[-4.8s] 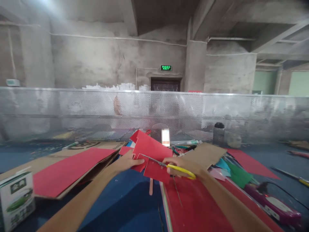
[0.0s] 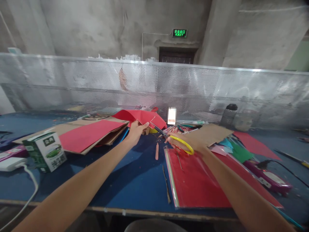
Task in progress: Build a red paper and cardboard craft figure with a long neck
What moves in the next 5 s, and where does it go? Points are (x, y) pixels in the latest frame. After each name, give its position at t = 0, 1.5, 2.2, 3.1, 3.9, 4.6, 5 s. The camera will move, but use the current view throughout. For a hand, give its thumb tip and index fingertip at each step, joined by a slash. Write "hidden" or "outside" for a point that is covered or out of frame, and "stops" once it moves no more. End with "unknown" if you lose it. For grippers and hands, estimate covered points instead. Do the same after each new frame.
yellow-handled scissors: (175, 140) (179, 144) (182, 154) (186, 156) (186, 156) hidden hidden
notched red paper sheet: (141, 118) (136, 116) (142, 125) (155, 125) (182, 140) (184, 147) (187, 151)
long-necked red cardboard figure: (154, 111) (154, 111) (154, 111) (154, 111) (144, 123) stops
left hand: (151, 123)/(148, 124) (144, 124)/(139, 124) (139, 127)/(136, 126) (141, 124)/(142, 122) (143, 128)/(144, 120) (140, 137)/(144, 125) (141, 134)/(145, 123)
right hand: (167, 139)/(170, 143) (171, 148)/(175, 146) (168, 149)/(164, 143) (167, 137)/(166, 137) (185, 126)/(185, 128) (183, 130)/(182, 131) (179, 128)/(179, 130)

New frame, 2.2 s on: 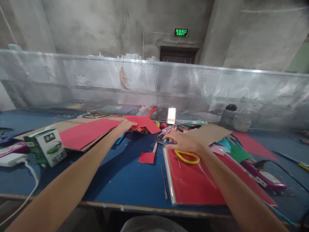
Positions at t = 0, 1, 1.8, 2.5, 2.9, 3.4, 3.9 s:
notched red paper sheet: (141, 123) (154, 123) (180, 139) (182, 146) (185, 149) stops
small red paper rectangle: (147, 158) hidden hidden hidden hidden (165, 129) (163, 130)
long-necked red cardboard figure: (146, 121) (146, 121) (143, 122) (141, 124) (141, 122) (157, 120) (160, 120)
left hand: (138, 126)/(135, 125) (141, 123)/(141, 121) (142, 127)/(144, 119) (139, 136)/(144, 124) (140, 133)/(144, 122) (158, 136)/(159, 119) (160, 138)/(161, 121)
right hand: (166, 148)/(163, 141) (165, 135)/(164, 135) (184, 126)/(184, 127) (182, 129)/(181, 130) (178, 128)/(178, 129) (168, 127)/(172, 126) (165, 129)/(169, 126)

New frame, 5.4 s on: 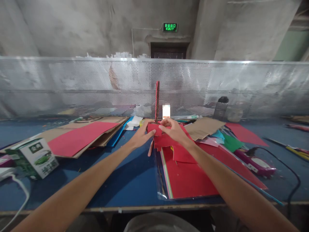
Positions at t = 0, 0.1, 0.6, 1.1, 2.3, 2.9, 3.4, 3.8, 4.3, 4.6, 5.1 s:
small red paper rectangle: (154, 130) (154, 129) (154, 129) (155, 130) (158, 122) (161, 122) (163, 122) (160, 123) (151, 134) (150, 136) (152, 133)
long-necked red cardboard figure: (155, 120) (155, 120) (155, 120) (155, 120) (151, 116) (150, 120) (148, 119) (147, 119) (147, 127) (148, 129) (150, 126)
left hand: (156, 130)/(156, 122) (155, 130)/(156, 122) (155, 129)/(156, 122) (155, 129)/(156, 122) (146, 126)/(146, 115) (143, 118)/(144, 113) (140, 118)/(139, 116) (139, 128)/(139, 115) (139, 142)/(143, 130) (140, 142)/(146, 130) (142, 137)/(148, 126)
right hand: (159, 127)/(161, 125) (161, 126)/(161, 125) (161, 127)/(161, 124) (160, 128)/(161, 125) (167, 121)/(168, 120) (167, 121)/(169, 120) (165, 122)/(167, 121) (164, 123)/(163, 119) (154, 134)/(153, 129) (154, 135)/(154, 130) (156, 133)/(156, 129)

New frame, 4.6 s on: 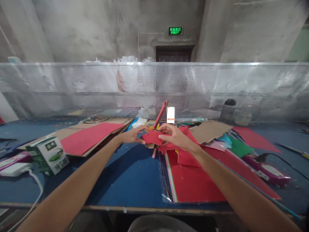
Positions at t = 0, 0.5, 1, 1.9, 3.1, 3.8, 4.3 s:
long-necked red cardboard figure: (153, 130) (155, 128) (156, 128) (156, 127) (156, 128) (156, 127) (158, 125)
left hand: (145, 143)/(150, 131) (147, 138)/(153, 128) (151, 139)/(156, 128) (157, 136)/(158, 126) (159, 132)/(153, 128) (158, 131)/(156, 126) (159, 135)/(157, 123)

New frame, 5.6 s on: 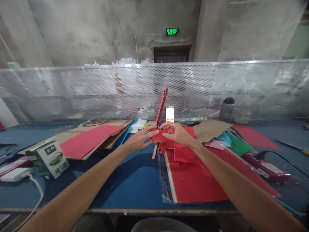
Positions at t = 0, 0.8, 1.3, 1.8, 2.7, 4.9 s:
notched red paper sheet: (180, 148) (180, 148) (180, 148) (180, 148) (180, 144) (159, 139)
small red paper rectangle: (159, 136) (158, 135) (157, 135) (157, 135) (151, 128) (143, 120)
long-necked red cardboard figure: (156, 127) (156, 127) (156, 127) (157, 127) (147, 120) (139, 113)
left hand: (154, 142)/(159, 133) (153, 142)/(159, 135) (152, 142)/(159, 136) (152, 141)/(160, 134) (147, 134)/(153, 128) (141, 126)/(145, 119)
right hand: (164, 134)/(161, 129) (164, 133)/(159, 129) (164, 134)/(159, 129) (164, 134)/(160, 129) (181, 135)/(181, 130) (158, 147)/(149, 143)

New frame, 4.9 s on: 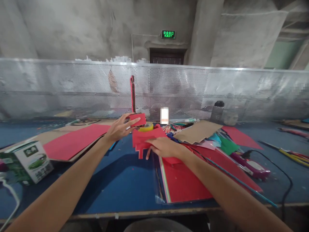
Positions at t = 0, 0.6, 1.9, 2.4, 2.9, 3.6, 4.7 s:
notched red paper sheet: (154, 139) (156, 148) (176, 131) (181, 141) (181, 144) stops
small red paper rectangle: (138, 120) (139, 121) (139, 120) (140, 122) (143, 125) (147, 130) (152, 135)
long-necked red cardboard figure: (134, 113) (135, 114) (134, 114) (135, 115) (138, 118) (143, 122) (150, 128)
pink pen: (148, 153) (148, 153) (148, 153) (148, 153) (147, 155) (165, 127) (170, 127)
left hand: (135, 127)/(140, 119) (136, 128)/(141, 121) (136, 127)/(140, 119) (137, 129)/(142, 121) (139, 131)/(145, 124) (141, 135)/(148, 129) (147, 141)/(153, 135)
right hand: (152, 148)/(143, 143) (163, 143)/(165, 136) (189, 130)/(183, 126) (182, 132)/(180, 129) (151, 154)/(146, 159) (166, 122)/(160, 121) (162, 127)/(162, 130)

